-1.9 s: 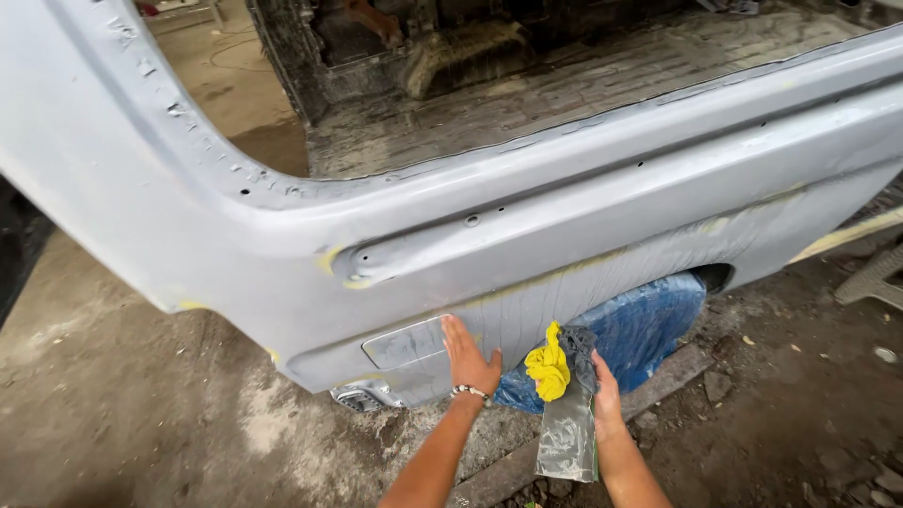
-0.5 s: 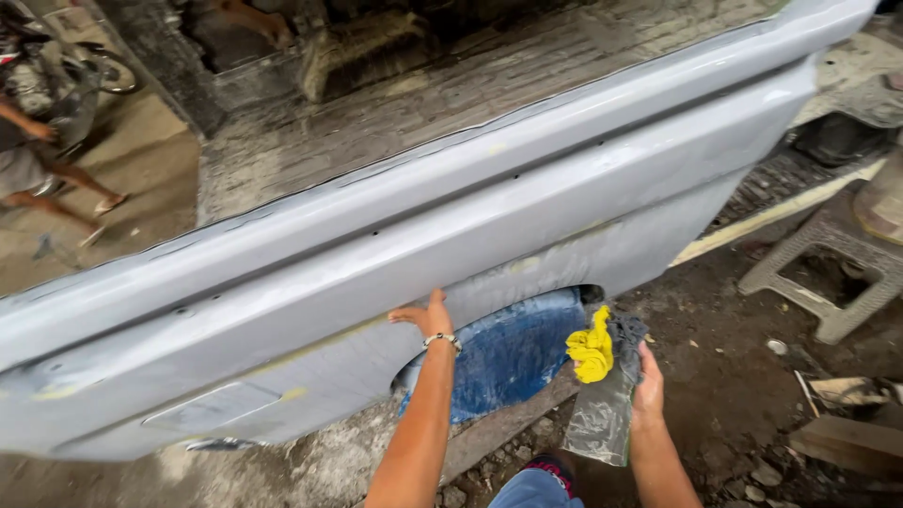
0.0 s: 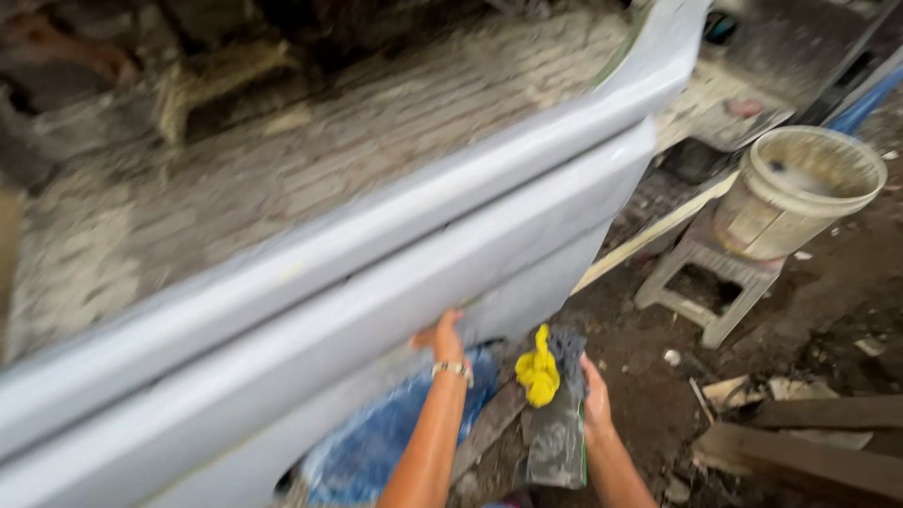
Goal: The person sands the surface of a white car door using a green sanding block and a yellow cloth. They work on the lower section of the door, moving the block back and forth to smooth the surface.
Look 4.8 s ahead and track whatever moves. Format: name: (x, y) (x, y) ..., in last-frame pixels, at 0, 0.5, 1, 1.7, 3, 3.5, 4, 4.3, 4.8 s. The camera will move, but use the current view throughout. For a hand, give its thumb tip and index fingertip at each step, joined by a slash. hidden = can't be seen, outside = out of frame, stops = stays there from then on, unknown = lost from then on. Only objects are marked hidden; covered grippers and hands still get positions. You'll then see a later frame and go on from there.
green sanding block with sandpaper: (557, 440) (613, 359) (726, 272) (784, 197) hidden hidden hidden (560, 267) (571, 264)
yellow and grey cloth: (546, 367) (600, 298) (708, 215) (773, 145) hidden hidden (644, 163) (600, 210) (546, 266)
left hand: (454, 310)/(413, 338) (542, 294)/(498, 301) (722, 237)/(698, 220) (809, 146)/(771, 145) unknown
right hand: (581, 351)/(551, 345) (630, 286)/(602, 285) (732, 211)/(705, 213) (797, 144)/(766, 152) unknown

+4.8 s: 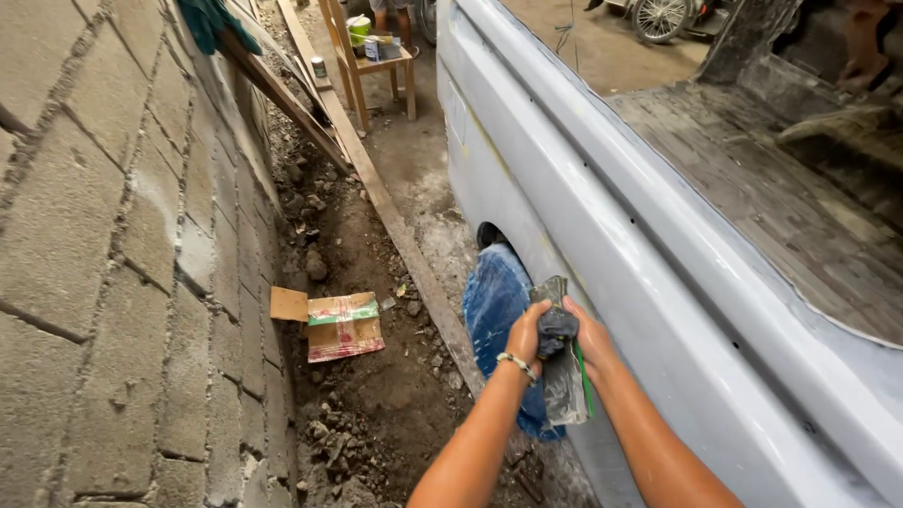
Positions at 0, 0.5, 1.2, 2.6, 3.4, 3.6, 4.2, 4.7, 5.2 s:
green sanding block with sandpaper: (564, 374) (562, 353) (495, 286) (558, 316) (563, 308) (546, 275) (556, 281) (525, 237) (545, 269)
yellow and grey cloth: (556, 329) (543, 306) (481, 250) (550, 267) (563, 252) (557, 240) (549, 236) stops
left hand: (544, 302)/(551, 308) (524, 281)/(539, 287) (460, 232)/(485, 232) (539, 261)/(560, 272) (553, 271)/(536, 274) (540, 246)/(525, 251) (542, 239)/(528, 235) (523, 212)/(514, 213) (538, 245)/(521, 244)
right hand: (569, 299)/(553, 305) (534, 317)/(540, 276) (486, 255)/(492, 238) (549, 276)/(545, 258) (568, 249)/(561, 236) (561, 245)/(555, 231) (551, 240)/(549, 225) stops

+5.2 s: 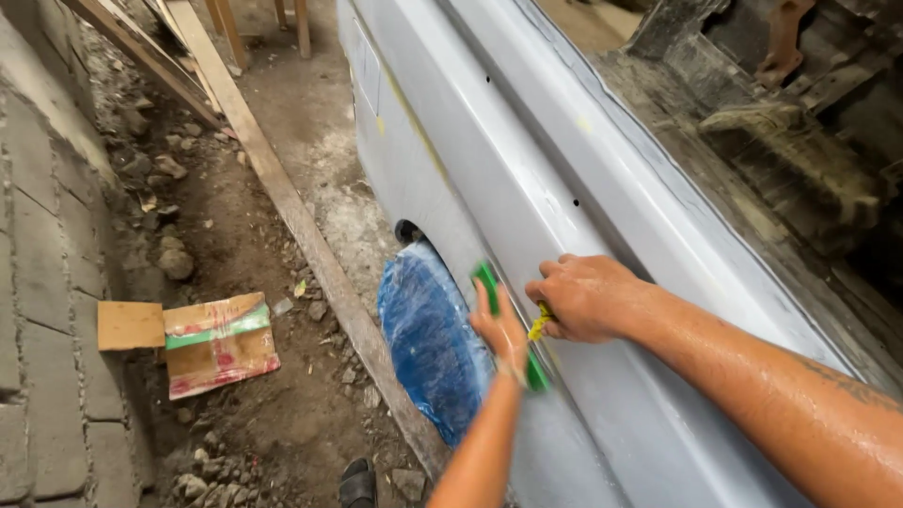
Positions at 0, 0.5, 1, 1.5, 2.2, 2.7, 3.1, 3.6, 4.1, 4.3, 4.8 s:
green sanding block with sandpaper: (511, 327) (530, 364) (523, 344) (512, 333) (564, 422) (566, 425) (571, 438) (546, 401) (522, 355) (561, 413) (556, 413)
left hand: (502, 297)/(477, 289) (517, 316)/(495, 304) (514, 308)/(487, 300) (510, 309)/(485, 298) (547, 367)/(520, 349) (548, 372)/(520, 356) (557, 393)/(527, 372) (542, 359)/(512, 344) (523, 331)/(494, 320) (547, 366)/(515, 349) (543, 362)/(512, 346)
right hand: (545, 336)/(543, 308) (543, 324)/(540, 302) (558, 316)/(551, 317) (558, 326)/(556, 320) (560, 332)/(565, 324) (585, 369)/(594, 361) (576, 360)/(583, 358) (574, 358)/(579, 356) (580, 360)/(578, 357) stops

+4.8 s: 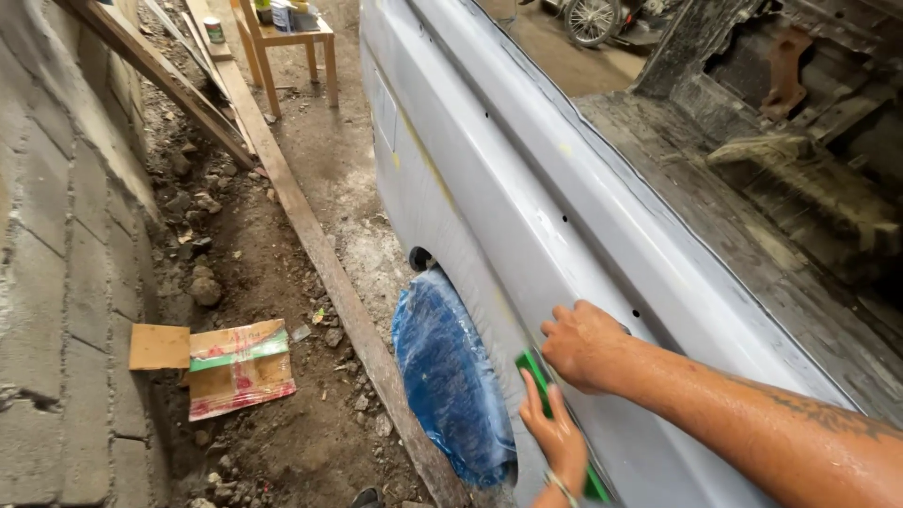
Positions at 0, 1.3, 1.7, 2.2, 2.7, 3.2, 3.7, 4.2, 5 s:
green sanding block with sandpaper: (562, 426) (536, 390) (528, 369) (534, 376) (516, 358) (519, 363) (508, 341) (541, 387) (488, 302)
yellow and grey cloth: hidden hidden hidden (542, 375) (538, 393) (530, 385) (541, 387) (553, 388) (481, 296)
left hand: (548, 375)/(518, 359) (538, 368)/(509, 352) (533, 356)/(505, 344) (533, 351)/(507, 334) (523, 345)/(500, 334) (517, 331)/(501, 340) (514, 324)/(492, 329) (535, 353)/(506, 342) (487, 274)/(469, 274)
right hand: (581, 363)/(579, 358) (576, 367)/(570, 363) (577, 367)/(570, 362) (580, 376)/(574, 361) (567, 361)/(560, 364) (568, 393)/(574, 385) (511, 383)/(521, 368) (529, 357)/(531, 351) (505, 295)/(493, 291)

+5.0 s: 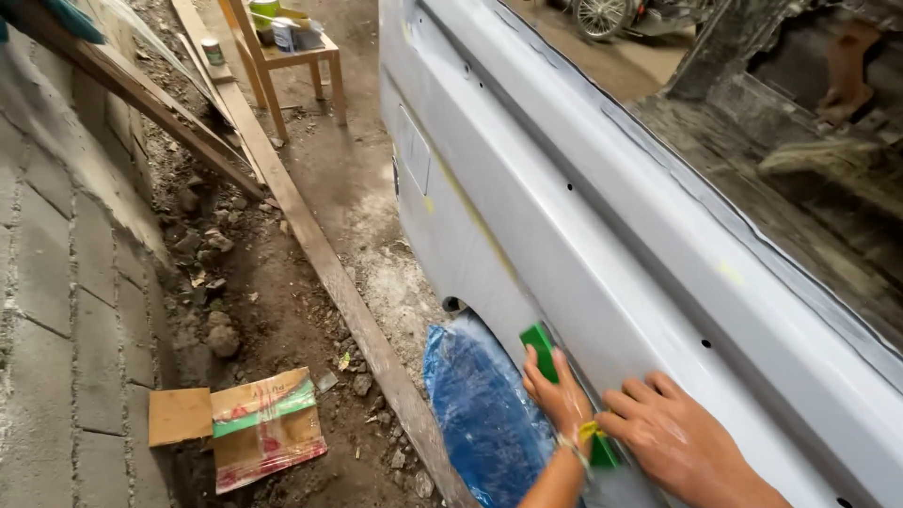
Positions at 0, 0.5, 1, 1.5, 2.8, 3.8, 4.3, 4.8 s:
green sanding block with sandpaper: (567, 395) (581, 412) (611, 458) (559, 388) (555, 376) outside outside (611, 444)
yellow and grey cloth: (588, 430) (600, 411) (602, 392) (598, 406) hidden outside outside outside
left hand: (565, 362)/(538, 357) (573, 380)/(542, 368) (599, 407)/(563, 389) (562, 360)/(533, 350) (556, 359)/(531, 348) (659, 501)/(620, 469) (664, 504)/(623, 471) (630, 425)/(590, 399)
right hand: (625, 434)/(604, 423) (626, 422)/(618, 407) (613, 398)/(613, 384) (618, 408)/(606, 406) (613, 415)/(608, 415) outside outside outside

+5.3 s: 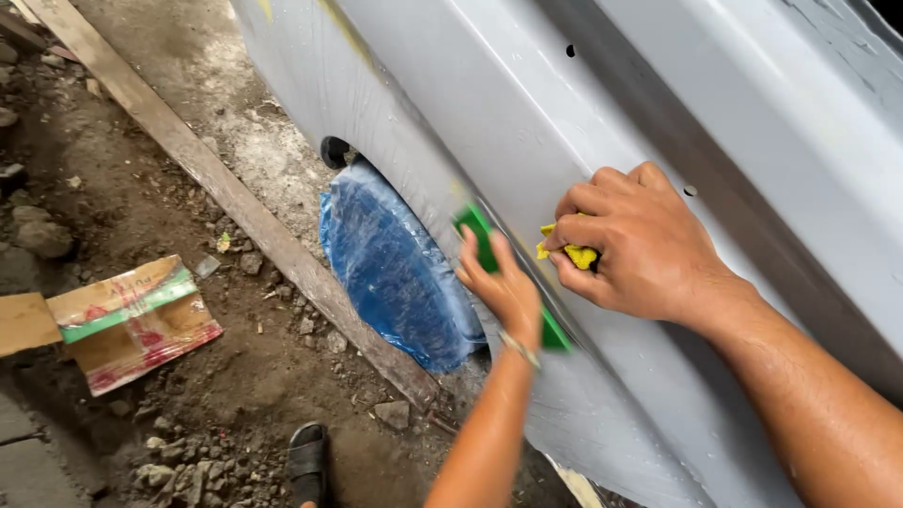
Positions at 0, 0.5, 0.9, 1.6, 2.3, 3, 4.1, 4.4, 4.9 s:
green sanding block with sandpaper: (514, 278) (556, 343) (585, 388) (520, 290) (518, 293) (548, 325) (496, 275) (530, 301) (505, 296)
yellow and grey cloth: (571, 250) (568, 254) (571, 254) (570, 247) (569, 259) (570, 248) (557, 225) (554, 219) (577, 218)
left hand: (511, 257)/(479, 248) (549, 303)/(511, 287) (565, 324)/(526, 303) (522, 271)/(489, 261) (505, 251)/(475, 242) (527, 271)/(491, 254) (495, 238)/(458, 226) (516, 253)/(476, 235) (494, 247)/(455, 232)
right hand: (559, 264)/(560, 260) (554, 260)/(558, 255) (556, 262)/(556, 256) (555, 266)/(561, 261) (549, 266)/(553, 257) (547, 259)/(558, 256) (543, 232)/(544, 232) (546, 217)/(547, 202) (551, 231)/(584, 226)

